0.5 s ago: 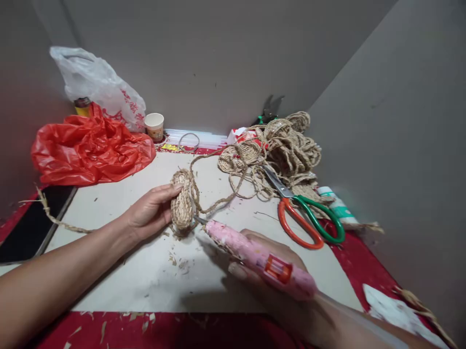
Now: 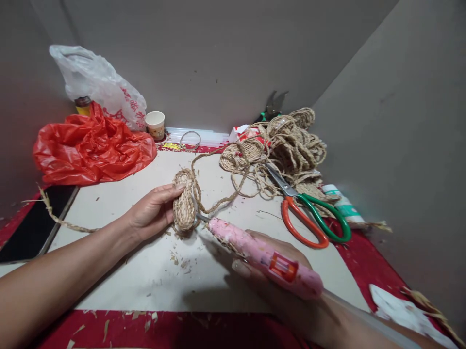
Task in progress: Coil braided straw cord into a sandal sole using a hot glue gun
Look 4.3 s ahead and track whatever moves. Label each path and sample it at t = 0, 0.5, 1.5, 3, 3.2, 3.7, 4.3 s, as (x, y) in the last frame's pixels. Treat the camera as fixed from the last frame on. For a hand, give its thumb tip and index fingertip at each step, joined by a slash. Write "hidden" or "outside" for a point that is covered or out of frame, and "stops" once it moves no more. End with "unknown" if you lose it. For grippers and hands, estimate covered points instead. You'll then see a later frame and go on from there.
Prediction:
coiled straw sandal sole: (185, 202) (182, 200) (173, 185) (187, 198) (189, 198) (191, 205) (192, 209)
pink hot glue gun: hidden (257, 266) (218, 308) stops
braided straw cord: (217, 205) (217, 205) (189, 191) (187, 193) (190, 194) (193, 199) (193, 202)
left hand: (187, 192)/(189, 190) (185, 189)/(187, 188) (176, 176)/(180, 170) (188, 191)/(189, 183) (192, 193)/(191, 192) (197, 202)/(192, 203) (196, 206)/(191, 208)

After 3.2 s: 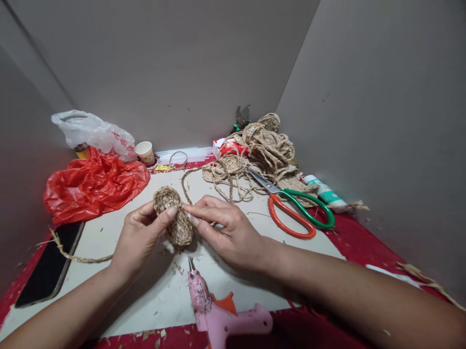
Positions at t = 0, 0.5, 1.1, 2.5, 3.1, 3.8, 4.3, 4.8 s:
coiled straw sandal sole: (173, 217) (178, 222) (179, 225) (168, 219) (121, 204) outside (63, 180) (155, 209)
braided straw cord: (187, 210) (191, 214) (192, 217) (190, 190) (190, 204) (208, 76) (192, 195) (204, 221)
left hand: (176, 212)/(177, 211) (182, 219)/(180, 220) (182, 222)/(180, 225) (177, 240)/(184, 211) (138, 224)/(140, 187) (14, 170)/(4, 149) (73, 184)/(81, 161) (158, 227)/(170, 200)
right hand: (197, 220)/(174, 215) (197, 220)/(183, 214) (198, 222)/(187, 227) (193, 248)/(180, 206) (196, 217)/(187, 193) (217, 65)/(211, 76) (234, 147)/(237, 142) (189, 233)/(178, 222)

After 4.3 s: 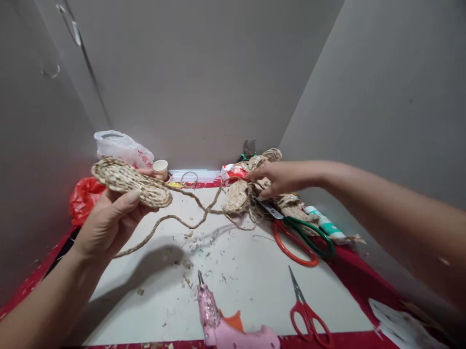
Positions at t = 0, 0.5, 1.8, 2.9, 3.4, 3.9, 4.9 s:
coiled straw sandal sole: (132, 183) (184, 216) (190, 218) (186, 216) (185, 216) (181, 213) (185, 220)
pink hot glue gun: (226, 331) (226, 331) (226, 331) (226, 331) (226, 331) (226, 331) (252, 302)
braided straw cord: (206, 210) (221, 232) (213, 232) (209, 236) (205, 229) (210, 232) (250, 246)
left hand: (140, 187)/(143, 171) (188, 231)/(195, 210) (202, 227)/(202, 229) (203, 228)/(201, 231) (203, 227)/(201, 220) (196, 221)/(196, 216) (195, 227)/(197, 225)
right hand: (248, 173)/(251, 169) (211, 239)/(202, 230) (210, 236)/(198, 225) (211, 238)/(202, 241) (211, 242)/(199, 229) (213, 242)/(205, 221) unknown

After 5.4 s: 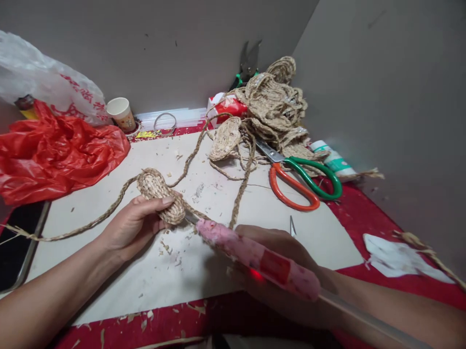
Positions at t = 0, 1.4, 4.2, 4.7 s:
coiled straw sandal sole: (161, 196) (164, 197) (164, 201) (130, 189)
pink hot glue gun: (256, 260) (252, 254) (238, 280) (209, 285)
left hand: (173, 202)/(178, 196) (174, 203)/(179, 199) (175, 204)/(174, 205) (151, 193)/(152, 196)
right hand: (235, 267)/(218, 260) (231, 261)/(252, 275) (231, 286)/(257, 282) (230, 291)/(221, 271)

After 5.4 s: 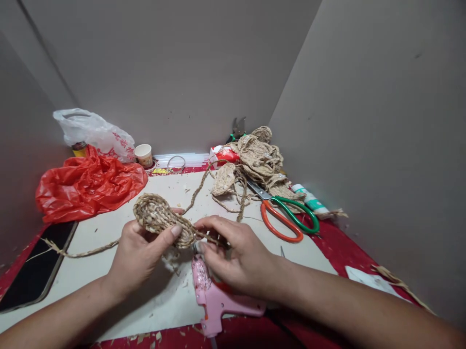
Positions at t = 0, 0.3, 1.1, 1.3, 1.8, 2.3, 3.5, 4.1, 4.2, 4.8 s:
coiled straw sandal sole: (165, 220) (165, 219) (181, 242) (182, 241) (182, 238) (178, 235) (181, 227) (192, 230) (192, 229) (186, 231)
braided straw cord: (210, 238) (202, 229) (205, 232) (206, 232) (207, 228) (208, 230) (204, 232) (211, 231) (211, 230) (209, 222)
left hand: (181, 225)/(181, 217) (183, 222)/(180, 213) (190, 253)/(194, 222) (191, 253)/(194, 230) (188, 251)/(189, 229) (186, 244)/(184, 222) (196, 219)/(184, 208) (200, 215)/(193, 211) (198, 217)/(195, 212) (198, 207)/(193, 205)
right hand: (204, 245)/(194, 233) (189, 249)/(193, 232) (204, 249)/(197, 237) (202, 249)/(194, 235) (204, 244)/(193, 226) (207, 250)/(194, 221) (197, 240)/(190, 228) (204, 238)/(213, 245) (205, 237)/(214, 245) (207, 232)/(199, 204)

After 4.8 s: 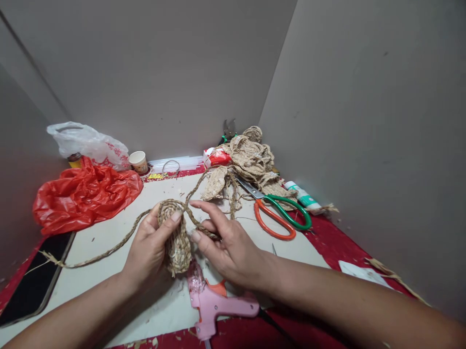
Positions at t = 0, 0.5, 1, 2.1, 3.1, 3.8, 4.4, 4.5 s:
coiled straw sandal sole: (175, 237) (175, 238) (170, 235) (156, 246) stops
braided straw cord: (200, 226) (190, 227) (196, 218) (190, 230) stops
left hand: (185, 213)/(181, 211) (181, 212)/(178, 214) (177, 206)/(175, 208) (217, 312)/(218, 302) outside/(223, 327) outside (233, 293)/(228, 312) (250, 341)/outside
right hand: (195, 237)/(187, 209) (196, 241)/(178, 214) (198, 231)/(186, 203) unknown

